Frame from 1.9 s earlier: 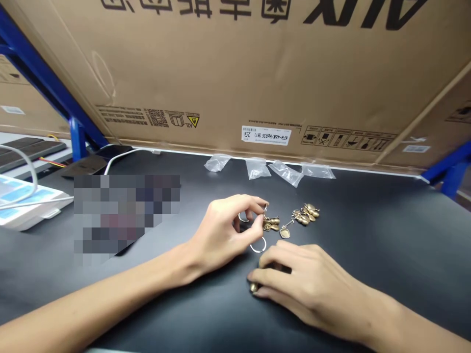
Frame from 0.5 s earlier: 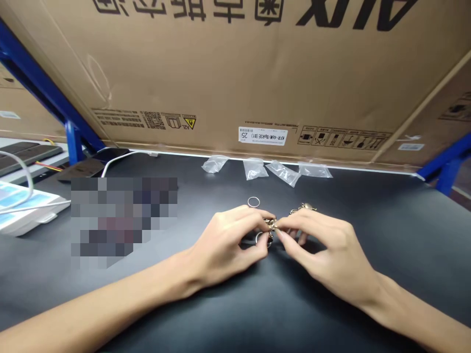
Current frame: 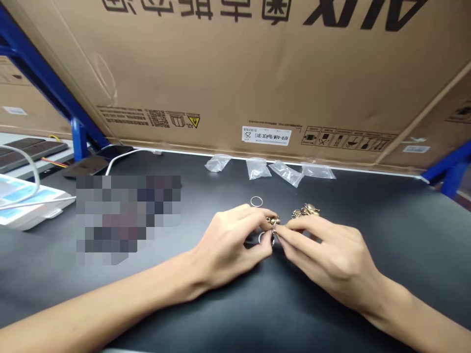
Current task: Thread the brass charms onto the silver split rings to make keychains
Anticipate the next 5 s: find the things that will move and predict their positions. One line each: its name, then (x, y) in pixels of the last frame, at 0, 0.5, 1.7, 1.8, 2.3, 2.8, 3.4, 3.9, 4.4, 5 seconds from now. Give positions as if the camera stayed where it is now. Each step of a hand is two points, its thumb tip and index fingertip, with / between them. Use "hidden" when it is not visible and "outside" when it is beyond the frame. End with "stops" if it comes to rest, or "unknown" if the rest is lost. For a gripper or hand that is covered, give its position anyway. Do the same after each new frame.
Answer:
silver split ring with brass charms: (272, 225) (264, 210) (276, 227) (276, 230) (272, 228) (276, 231) (273, 222) (277, 206) (272, 195) (272, 195)
silver split ring with brass charms: (246, 215) (246, 215) (246, 215) (246, 215) (246, 215) (246, 215) (246, 215) (246, 215) (247, 219) (280, 224)
left hand: (265, 236)/(267, 241) (263, 211)/(264, 215) (268, 236)/(276, 238) (270, 235)/(278, 232) (266, 221)/(272, 222) (265, 227)/(270, 228) (267, 217)/(261, 232) (250, 210)/(252, 205) (242, 213)/(238, 217) (271, 229)/(276, 232)
right hand: (289, 238)/(278, 233) (300, 220)/(291, 217) (293, 232)/(286, 232) (294, 233)/(286, 234) (293, 235)/(286, 234) (295, 231)/(287, 233) (290, 233)/(287, 226) (292, 206)/(285, 200) (288, 223)/(279, 217) (291, 225)/(281, 223)

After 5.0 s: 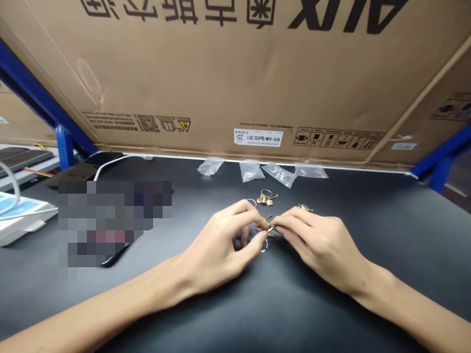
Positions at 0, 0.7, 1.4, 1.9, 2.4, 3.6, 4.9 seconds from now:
silver split ring with brass charms: (268, 229) (260, 221) (258, 220) (262, 227) (260, 225) (253, 216) (261, 227)
left hand: (262, 233)/(268, 236) (257, 230)/(262, 232) (251, 229)/(255, 235) (255, 242)/(257, 247) (255, 237)/(256, 241) (251, 220)/(250, 226) (261, 231)/(260, 240)
right hand: (283, 228)/(273, 227) (279, 226)/(272, 215) (277, 229)/(275, 231) (274, 229)/(270, 234) (279, 237)/(265, 234) (279, 228)/(276, 231) (278, 242)/(266, 240)

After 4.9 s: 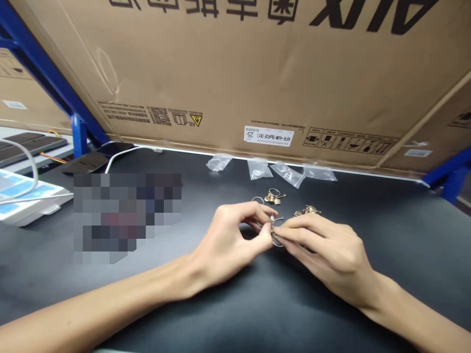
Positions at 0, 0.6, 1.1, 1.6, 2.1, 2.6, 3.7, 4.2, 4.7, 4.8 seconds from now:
silver split ring with brass charms: (272, 225) (265, 212) (266, 212) (274, 224) (270, 229) (272, 224) (261, 219) (264, 230) stops
left hand: (272, 229)/(271, 238) (266, 207)/(263, 216) (264, 216)/(265, 222) (266, 230)/(272, 232) (265, 215)/(270, 218) (268, 220)/(279, 216) (266, 198)/(260, 207) (268, 214)/(267, 223) (255, 207)/(260, 203) (255, 208)/(256, 209)
right hand: (289, 241)/(277, 238) (281, 225)/(275, 222) (290, 219)/(284, 220) (287, 228)/(282, 228) (290, 230)/(285, 232) (291, 227)/(286, 228) (292, 223)/(287, 224) (290, 223)/(283, 225) (279, 243)/(282, 238) (280, 240)/(284, 240)

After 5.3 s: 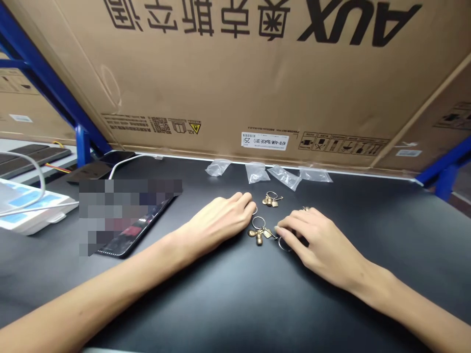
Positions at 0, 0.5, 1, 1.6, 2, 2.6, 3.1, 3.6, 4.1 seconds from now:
silver split ring: (254, 209) (277, 233) (274, 225) (281, 230) (280, 233) (264, 212) (270, 215) (267, 220) (270, 227)
brass charm: hidden hidden hidden hidden hidden (299, 219) (296, 217) (287, 227) (278, 233)
left hand: (238, 211)/(242, 217) (266, 240)/(263, 242) (265, 226)/(272, 217) (278, 238)/(283, 250) (276, 243)/(282, 256) (261, 218)/(264, 225) (262, 227)/(268, 231) (262, 233)/(267, 241) (267, 241)/(268, 251)
right hand: (282, 231)/(280, 236) (282, 225)/(278, 234) (285, 223)/(281, 218) (288, 227)/(280, 228) (288, 231)/(280, 232) (300, 214)/(305, 219) (303, 222)/(298, 225) (287, 226)/(284, 229) (280, 235)/(274, 232)

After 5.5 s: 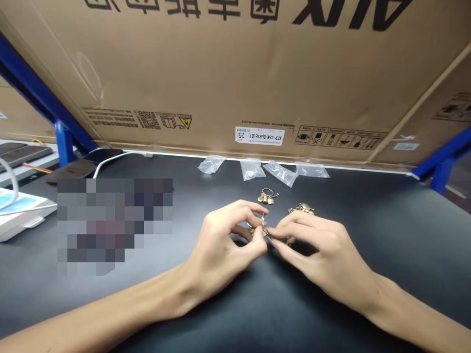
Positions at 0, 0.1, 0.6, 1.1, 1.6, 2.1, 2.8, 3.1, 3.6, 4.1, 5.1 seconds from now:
silver split ring: (263, 223) (264, 222) (260, 216) (261, 217) (261, 217) (266, 225) (265, 222) (264, 222) (268, 228) (270, 230) (264, 215)
small brass charm: hidden hidden hidden hidden (300, 232) (300, 232) (300, 232) (295, 233) (279, 229) (271, 237) (264, 227)
left hand: (261, 233)/(263, 241) (261, 231)/(262, 239) (256, 226)/(262, 230) (257, 228)/(262, 233) (257, 229)/(263, 233) (261, 235)/(268, 240) (259, 233)/(266, 235) (260, 233)/(270, 230) (262, 239)/(272, 240) (266, 240)/(274, 241) (260, 226)/(264, 227)
right hand: (278, 242)/(269, 242) (282, 234)/(271, 234) (298, 213)/(292, 215) (298, 217)/(297, 219) (297, 214)/(298, 219) (286, 230)/(282, 235) (299, 224)/(291, 221) (304, 232)/(300, 235) (289, 231)/(286, 239) (289, 245)/(274, 243) (307, 203)/(305, 207)

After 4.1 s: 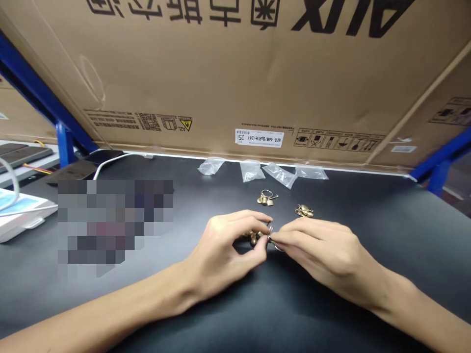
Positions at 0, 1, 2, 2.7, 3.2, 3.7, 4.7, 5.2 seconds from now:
silver split ring: (269, 230) (264, 216) (265, 217) (269, 222) (269, 228) (271, 255) (264, 213) (270, 225)
small brass charm: (271, 236) (264, 227) (267, 230) (278, 226) (279, 224) hidden hidden hidden
left hand: (265, 240)/(273, 241) (259, 226)/(264, 227) (268, 217)/(264, 223) (275, 224)/(265, 230) (272, 224)/(269, 231) (274, 253)/(276, 204) (256, 211)/(263, 206) (259, 224)/(274, 217)
right hand: (288, 245)/(274, 243) (306, 204)/(304, 208) (293, 212)/(287, 209) (285, 230)/(277, 226) (288, 223)/(279, 222) (292, 233)/(269, 235) (289, 229)/(271, 206) (279, 238)/(271, 232)

